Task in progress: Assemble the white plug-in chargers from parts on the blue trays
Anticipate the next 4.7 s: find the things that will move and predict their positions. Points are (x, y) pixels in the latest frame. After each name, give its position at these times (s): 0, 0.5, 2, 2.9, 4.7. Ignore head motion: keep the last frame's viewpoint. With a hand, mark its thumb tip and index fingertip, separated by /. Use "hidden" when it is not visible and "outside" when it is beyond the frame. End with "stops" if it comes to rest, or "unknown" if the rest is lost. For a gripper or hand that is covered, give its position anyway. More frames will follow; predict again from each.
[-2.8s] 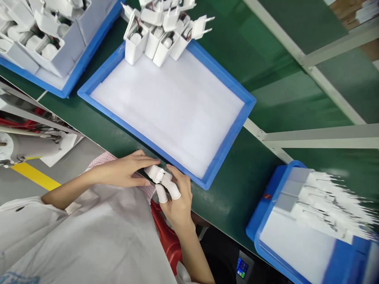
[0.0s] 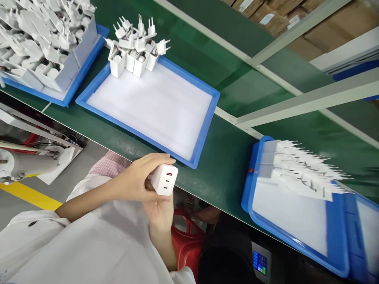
white plug-in charger: (165, 179) (164, 181) (339, 203) hidden hidden
white plug-in charger: (140, 65) (140, 65) hidden (137, 62) (174, 171)
left hand: (168, 199)/(177, 162) (166, 202)/(179, 167) (152, 161)/(156, 161) (150, 162)/(159, 163) unknown
right hand: (158, 172)/(154, 168) (164, 170)/(157, 167) (372, 198)/(349, 192) (136, 70)/(141, 72) (161, 164)/(160, 159)

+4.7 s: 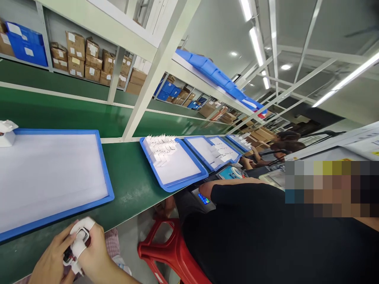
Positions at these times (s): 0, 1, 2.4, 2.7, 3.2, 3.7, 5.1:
white plug-in charger: (79, 240) (72, 239) (70, 244) (71, 245) (80, 242) (79, 241) (74, 239)
right hand: (73, 238)/(69, 235) (88, 243)/(90, 239) (88, 245)/(66, 240) (87, 248)/(64, 242) (89, 239)/(82, 236) (88, 230)/(90, 232) (76, 245)/(73, 234)

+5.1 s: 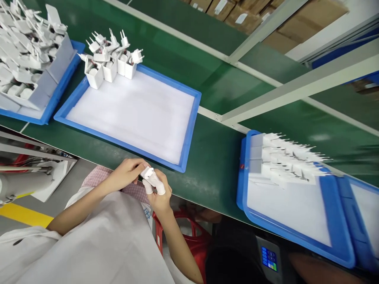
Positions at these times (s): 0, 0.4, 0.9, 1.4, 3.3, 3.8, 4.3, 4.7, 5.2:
white plug-in charger: (148, 174) (148, 174) (149, 176) (153, 189) (284, 184) hidden hidden hidden hidden
white plug-in charger: (95, 77) (95, 77) (95, 77) (95, 77) (95, 77) (95, 77) (91, 81) (129, 148) (139, 176)
left hand: (149, 163)/(148, 174) (148, 163)/(148, 172) (147, 165)/(148, 170) (158, 211)/(166, 173) (120, 148)/(122, 150) (122, 152)/(128, 157) (123, 152)/(130, 145) (120, 153)/(116, 137) (128, 169)/(144, 166)
right hand: (147, 179)/(149, 171) (144, 179)/(146, 169) (145, 177)/(148, 172) (151, 179)/(141, 183) (279, 183)/(293, 176) (157, 138)/(157, 127) (84, 79)/(94, 75) (135, 151)/(129, 138) (144, 172)/(145, 168)

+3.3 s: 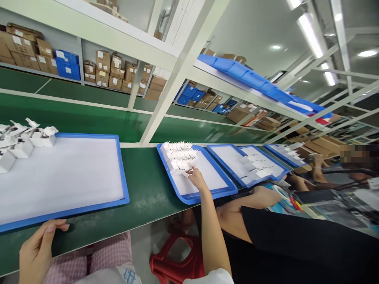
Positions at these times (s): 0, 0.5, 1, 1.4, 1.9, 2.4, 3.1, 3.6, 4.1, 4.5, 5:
white plug-in charger: (5, 161) (5, 161) (2, 169) (63, 218) (85, 241) (85, 240) (83, 238) (82, 239) (84, 238) (87, 229) (87, 228)
left hand: (54, 225)/(61, 223) (55, 228)/(67, 228) (58, 227)/(67, 212) (55, 230)/(44, 215) (71, 243)/(87, 227) (79, 244)/(86, 228) (82, 243)/(84, 229) (82, 242)/(84, 227) (81, 243)/(83, 227) (85, 234)/(83, 220) (81, 235)/(88, 223)
right hand: (185, 172)/(187, 164) (92, 190)/(90, 180) outside/(4, 162) (69, 218)/(59, 208) (88, 233)/(89, 227) (88, 234)/(88, 229) (81, 239)/(82, 232) (85, 233)/(87, 228) (89, 230)/(89, 227) (99, 225)/(95, 220) (85, 242)/(90, 237)

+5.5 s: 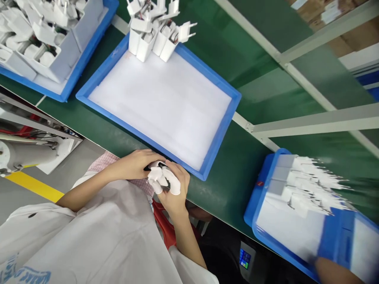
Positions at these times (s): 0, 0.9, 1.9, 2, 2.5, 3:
white plug-in charger: (156, 172) (160, 164) (158, 168) (157, 167) (163, 170) (166, 174)
left hand: (153, 169)/(164, 166) (160, 172)/(160, 159) (158, 172)/(161, 165) (159, 172)/(162, 164) (167, 161)/(166, 168) (170, 164)/(170, 167)
right hand: (157, 176)/(165, 164) (167, 170)/(168, 168) (164, 175)/(163, 172) (164, 176)/(163, 171) (166, 177)/(164, 170) (174, 173)/(167, 168)

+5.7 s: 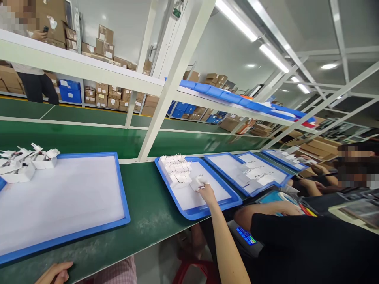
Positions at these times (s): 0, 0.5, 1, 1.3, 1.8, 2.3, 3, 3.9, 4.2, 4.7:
white plug-in charger: (200, 183) (192, 181) hidden hidden hidden hidden hidden hidden hidden hidden
white plug-in charger: (49, 161) (49, 161) (49, 161) (49, 161) (61, 175) outside (71, 272) (70, 270) (70, 267) (77, 253)
right hand: (198, 189)/(198, 181) (190, 184)/(190, 177) unknown

